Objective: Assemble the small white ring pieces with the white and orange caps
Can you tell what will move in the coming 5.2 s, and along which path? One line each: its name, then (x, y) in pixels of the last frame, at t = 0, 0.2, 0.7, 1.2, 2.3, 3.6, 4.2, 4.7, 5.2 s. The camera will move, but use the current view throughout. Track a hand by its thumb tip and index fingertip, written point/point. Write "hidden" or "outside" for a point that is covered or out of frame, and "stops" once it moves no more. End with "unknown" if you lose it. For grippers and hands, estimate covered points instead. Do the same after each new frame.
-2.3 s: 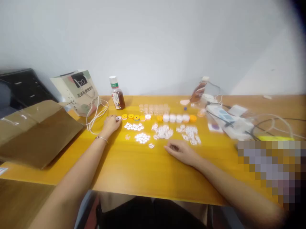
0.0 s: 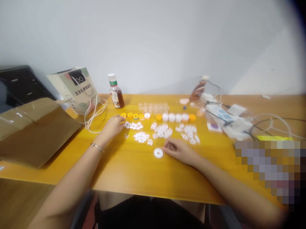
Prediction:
white round cap with center hole: (158, 153) (158, 152) (166, 143) (159, 151) stops
small white plug piece: hidden (126, 124) (157, 153) hidden hidden hidden hidden hidden hidden
small white round insert: hidden hidden hidden hidden hidden (135, 130) (157, 143) (160, 143) (160, 144)
left hand: (125, 123)/(126, 122) (125, 125)/(125, 125) (160, 153)/(157, 153) (151, 144)/(152, 143) (124, 126)/(126, 128) (135, 131)/(136, 133) (156, 143)/(159, 139) (159, 145)/(162, 144) (159, 147)/(161, 146)
right hand: (163, 149)/(167, 150) (160, 158)/(162, 147) (167, 147)/(166, 143) (161, 156)/(158, 150) (162, 158)/(161, 149) (162, 149)/(162, 145) (160, 145)/(159, 146) (161, 144)/(161, 146) (162, 143)/(162, 146)

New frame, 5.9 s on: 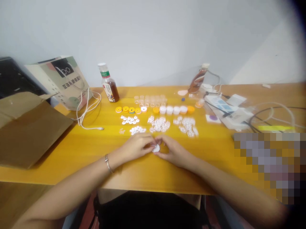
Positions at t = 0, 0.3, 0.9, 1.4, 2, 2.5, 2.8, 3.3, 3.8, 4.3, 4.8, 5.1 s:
left hand: (155, 147)/(156, 147) (154, 146)/(155, 146) (149, 152)/(157, 146) (149, 152)/(156, 147) (147, 152)/(156, 147) (147, 152)/(155, 147) (148, 154)/(154, 148) (149, 154)/(155, 148) (119, 117)/(120, 117) (123, 119)/(126, 120) (125, 119)/(127, 121) (127, 120)/(129, 121)
right hand: (156, 152)/(155, 145) (155, 151)/(156, 144) (155, 150)/(155, 145) (156, 151)/(154, 146) (156, 150)/(153, 146) (156, 150)/(154, 151) (156, 150)/(154, 152) (156, 149)/(155, 150) (156, 149)/(155, 143) (157, 144)/(158, 142) (165, 130)/(161, 127) (161, 132)/(155, 128)

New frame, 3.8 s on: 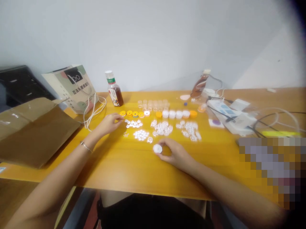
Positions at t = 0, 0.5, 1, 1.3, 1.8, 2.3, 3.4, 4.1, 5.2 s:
left hand: (123, 121)/(124, 121) (127, 123)/(130, 124) (129, 123)/(131, 125) (131, 124)/(133, 125) (127, 128)/(130, 128) (128, 128)/(131, 129) (142, 135)/(142, 135) (154, 150)/(154, 149) (137, 137)/(139, 135)
right hand: (159, 152)/(158, 147) (160, 148)/(161, 145) (168, 134)/(164, 131) (164, 136)/(158, 132) (166, 135)/(162, 132) (166, 135)/(162, 133) (158, 152)/(156, 148) (156, 155)/(159, 149) (155, 158)/(158, 147)

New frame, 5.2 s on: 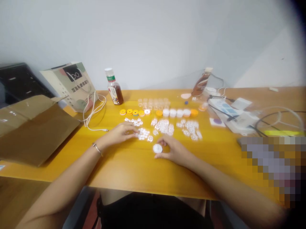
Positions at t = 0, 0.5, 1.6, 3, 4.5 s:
white round cap with center hole: (157, 148) (158, 149) (157, 149) (159, 149) (161, 138)
small white ring: hidden (143, 136) (156, 147) (157, 149) hidden
left hand: (137, 135)/(139, 134) (142, 139)/(144, 140) (155, 150)/(153, 151) (156, 149)/(157, 149) (158, 141)/(160, 140)
right hand: (155, 156)/(159, 145) (160, 152)/(156, 147) (156, 154)/(160, 149) (156, 153)/(159, 148) (160, 145)/(163, 137)

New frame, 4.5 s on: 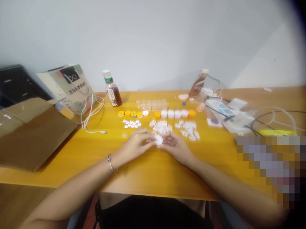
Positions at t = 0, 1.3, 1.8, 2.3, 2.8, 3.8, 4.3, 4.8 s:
orange round cap: (157, 114) (157, 114) (157, 114) (157, 114) (160, 111) (157, 133) (159, 136) (158, 137)
left hand: (156, 143)/(158, 141) (158, 143)/(154, 137) (158, 140)/(156, 138) (154, 119)/(156, 117) (157, 112)/(156, 113) (154, 137)/(160, 128) (155, 140)/(163, 131) (155, 141)/(163, 133)
right hand: (158, 147)/(161, 138) (158, 147)/(160, 139) (156, 149)/(158, 142) (159, 142)/(161, 134) (162, 140)/(163, 132) (162, 141)/(160, 133) (161, 142)/(160, 133) (161, 143)/(160, 136)

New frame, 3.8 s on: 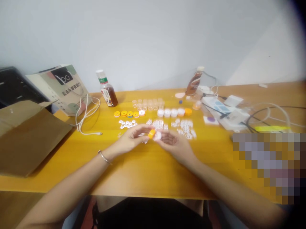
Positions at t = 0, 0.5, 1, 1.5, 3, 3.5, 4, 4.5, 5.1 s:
white round cap with center hole: (157, 135) (158, 137) (158, 138) (156, 142) hidden hidden hidden hidden hidden
orange round cap: (152, 134) (153, 136) (153, 138) (151, 142) (154, 155) stops
small white ring piece: hidden hidden hidden hidden (172, 127) (163, 132) (162, 132) (158, 134) (153, 136)
left hand: (149, 137)/(155, 128) (150, 140)/(158, 131) (150, 141)/(158, 133) (151, 146)/(158, 137) (135, 135)/(138, 136) (137, 137)/(138, 139) (143, 138)/(144, 136) (145, 142)/(149, 143) (145, 137)/(147, 136)
right hand: (157, 141)/(155, 133) (157, 142)/(155, 133) (156, 143)/(156, 136) (155, 146)/(156, 139) (172, 127)/(175, 128) (160, 134)/(163, 132) (160, 134)/(165, 133) (157, 137)/(158, 130) (152, 137)/(157, 135)

